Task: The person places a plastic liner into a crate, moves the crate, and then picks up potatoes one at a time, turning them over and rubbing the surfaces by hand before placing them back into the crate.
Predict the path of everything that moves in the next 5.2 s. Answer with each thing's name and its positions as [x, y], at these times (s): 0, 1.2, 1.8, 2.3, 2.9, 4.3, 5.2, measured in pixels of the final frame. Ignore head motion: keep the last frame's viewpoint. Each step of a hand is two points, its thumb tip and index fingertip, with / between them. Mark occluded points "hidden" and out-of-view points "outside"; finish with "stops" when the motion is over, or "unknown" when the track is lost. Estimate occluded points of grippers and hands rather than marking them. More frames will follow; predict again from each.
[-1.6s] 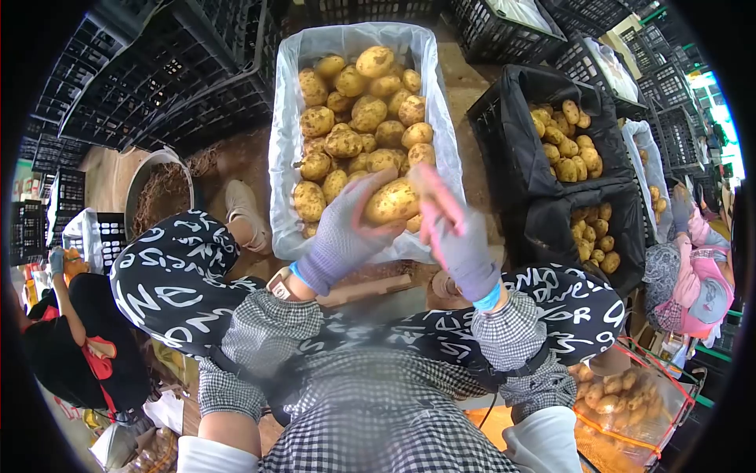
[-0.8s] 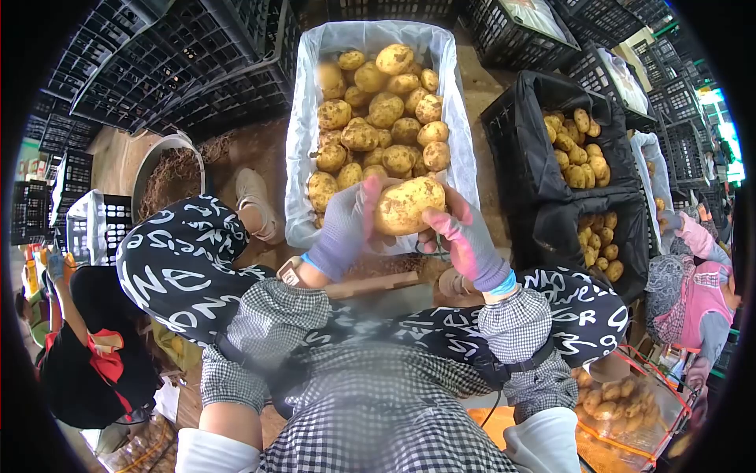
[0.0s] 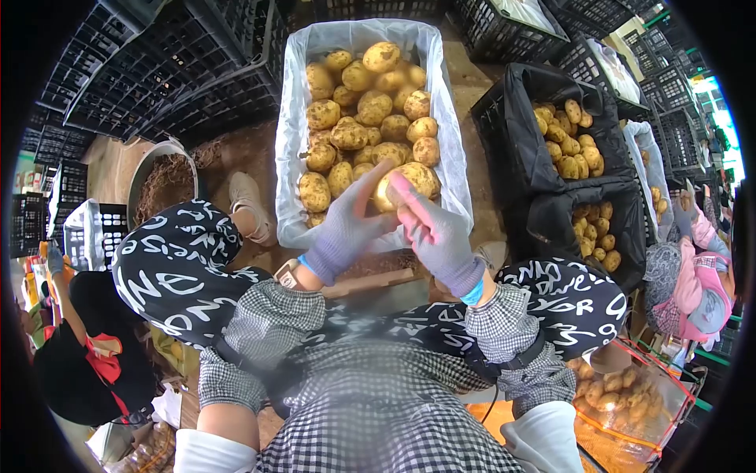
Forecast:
large oblong yellow potato: [408, 187] [404, 185] [399, 173] [414, 198] hidden hidden hidden
oval pale yellow potato: hidden hidden hidden hidden hidden [410, 203] [579, 117]
small scraper with green cord: hidden hidden [443, 223] [502, 215] [560, 207] [439, 167] [537, 170]
left hand: [401, 217]/[385, 160] [355, 187]/[371, 185] [384, 193]/[391, 172] [395, 216]/[398, 179] [364, 186]/[368, 155] [393, 206]/[398, 173] [375, 161]/[360, 142]
right hand: [417, 216]/[399, 177] [419, 209]/[409, 178] [454, 179]/[456, 155] [413, 221]/[424, 171] [580, 190]/[573, 171] [426, 211]/[417, 182] [559, 171]/[546, 144]

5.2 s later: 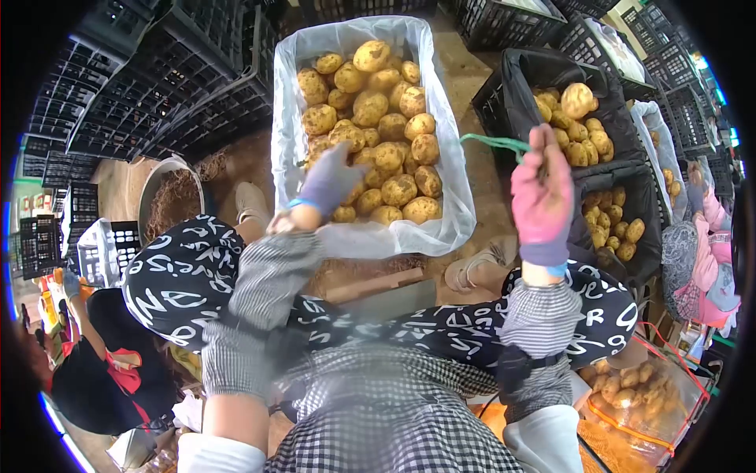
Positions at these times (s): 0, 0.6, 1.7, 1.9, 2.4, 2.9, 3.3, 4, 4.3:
round yellow potato with dirt spots: hidden [404, 187] [386, 202] [386, 196] [374, 212] [359, 194] [366, 200] [375, 194] [385, 195]
small scraper with green cord: [535, 162] [446, 174] [421, 168] [429, 166] [407, 176] [399, 185] [380, 224] [400, 191] [425, 177]
left hand: [367, 165]/[353, 146] [402, 186]/[407, 163] [370, 207]/[363, 159] [389, 230]/[372, 164] [356, 201]/[363, 181] [373, 219]/[344, 168] [377, 219]/[353, 172] [384, 229]/[366, 166] [391, 232]/[369, 166]
right hand: [558, 161]/[543, 133] [416, 210]/[424, 168] [396, 226]/[399, 176] [393, 232]/[410, 168] [386, 240]/[391, 184] [409, 217]/[394, 203] [400, 243]/[379, 243] [405, 220]/[404, 174] [426, 197]/[428, 160]

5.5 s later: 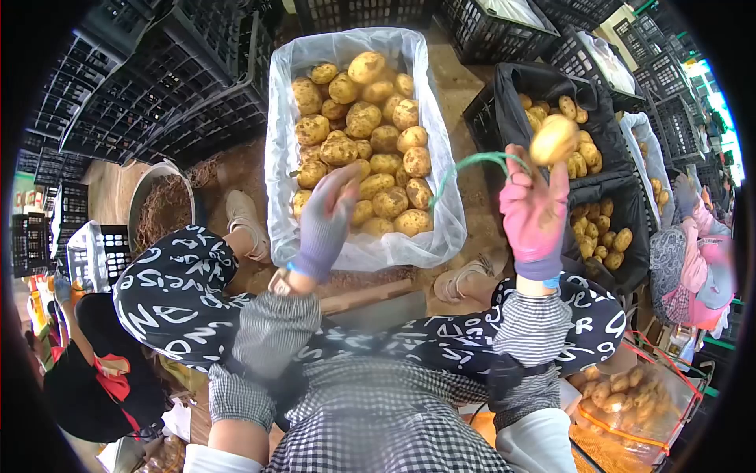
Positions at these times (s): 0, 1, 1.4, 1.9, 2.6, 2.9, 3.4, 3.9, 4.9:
small yellow potato: hidden [388, 230] [389, 244] [380, 224] [373, 234] [386, 214] [423, 198] [554, 120] [554, 120]
smooth oval yellow potato: [412, 140] [412, 140] [412, 140] [412, 140] [412, 140] [412, 140] [412, 140] [405, 157] [386, 205]
small scraper with green cord: [527, 175] [401, 205] [393, 204] [400, 202] [410, 199] [415, 197] [451, 196] [486, 196] hidden
left hand: [366, 196]/[361, 166] [370, 219]/[395, 219] [375, 220]/[396, 223] [354, 208]/[386, 208] [360, 217]/[386, 213] [385, 243]/[367, 195] [382, 230]/[364, 185] [421, 142]/[405, 125] [364, 225]/[369, 193]
right hand: [552, 176]/[539, 151] [389, 235]/[394, 211] [391, 223]/[386, 213] [397, 234]/[388, 204] [397, 236]/[380, 211] [420, 214]/[422, 181] [427, 210]/[415, 193] [487, 194]/[480, 171] [394, 229]/[393, 195]

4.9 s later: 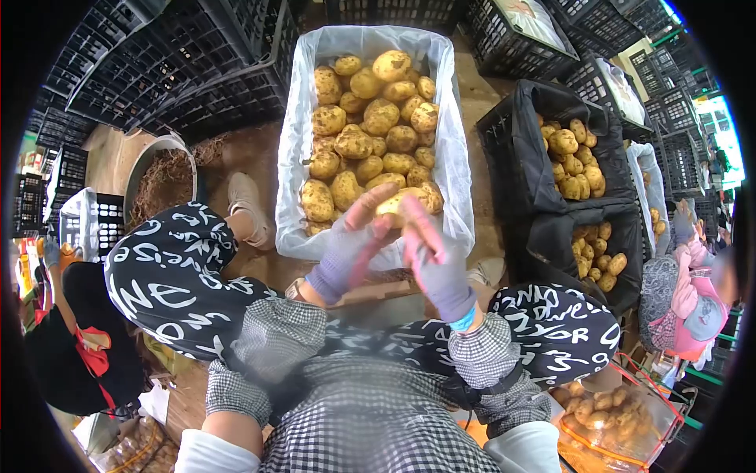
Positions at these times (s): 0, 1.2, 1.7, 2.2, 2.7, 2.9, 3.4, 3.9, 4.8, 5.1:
dirt-speckled yellow potato: [431, 197] [440, 196] [438, 207] [397, 219] [398, 219] [409, 232] [395, 230] [390, 229] [382, 219] [377, 218]
small scraper with green cord: hidden [527, 214] [481, 205] [421, 196] [427, 193] [431, 196] [419, 195] [416, 191] [401, 203] [421, 200]
left hand: [389, 220]/[391, 190] [438, 211]/[430, 187] [427, 240]/[431, 171] [414, 232]/[393, 191] [388, 200]/[393, 186] [391, 208]/[398, 217] [382, 201]/[408, 225] [375, 210]/[391, 222] [370, 199]/[389, 201] [370, 204]/[388, 208]
right hand: [415, 228]/[417, 194] [540, 198]/[529, 177] [453, 205]/[440, 200] [387, 259]/[403, 195] [386, 256]/[417, 193] [385, 250]/[422, 198] [413, 212]/[416, 201] [403, 216]/[408, 197] [404, 221]/[402, 193] [398, 231]/[393, 203]

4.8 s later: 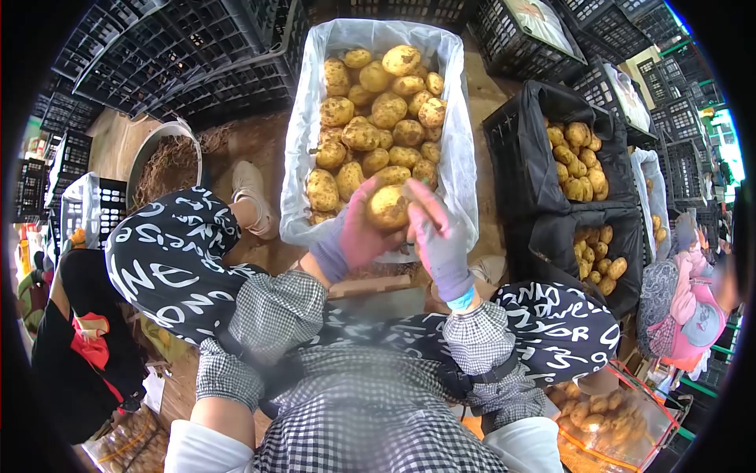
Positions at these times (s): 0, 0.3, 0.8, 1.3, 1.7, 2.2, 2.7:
dirt-speckled yellow potato: [390, 207] [384, 207] [386, 188] [405, 199] [393, 201] [390, 202] [427, 201]
small scraper with green cord: [409, 193] [428, 191] [456, 188] [422, 181] [414, 192] [403, 190] hidden
left hand: [377, 188]/[396, 191] [376, 194]/[394, 199] [386, 191]/[388, 164] [417, 229]/[406, 172] [392, 220]/[395, 171] [392, 223]/[391, 173] [398, 185]/[394, 143]
right hand: [410, 211]/[410, 182] [404, 220]/[401, 193] [449, 201]/[457, 178] [439, 203]/[431, 183] [421, 214]/[423, 182] [413, 222]/[412, 189] [449, 197]/[426, 196]

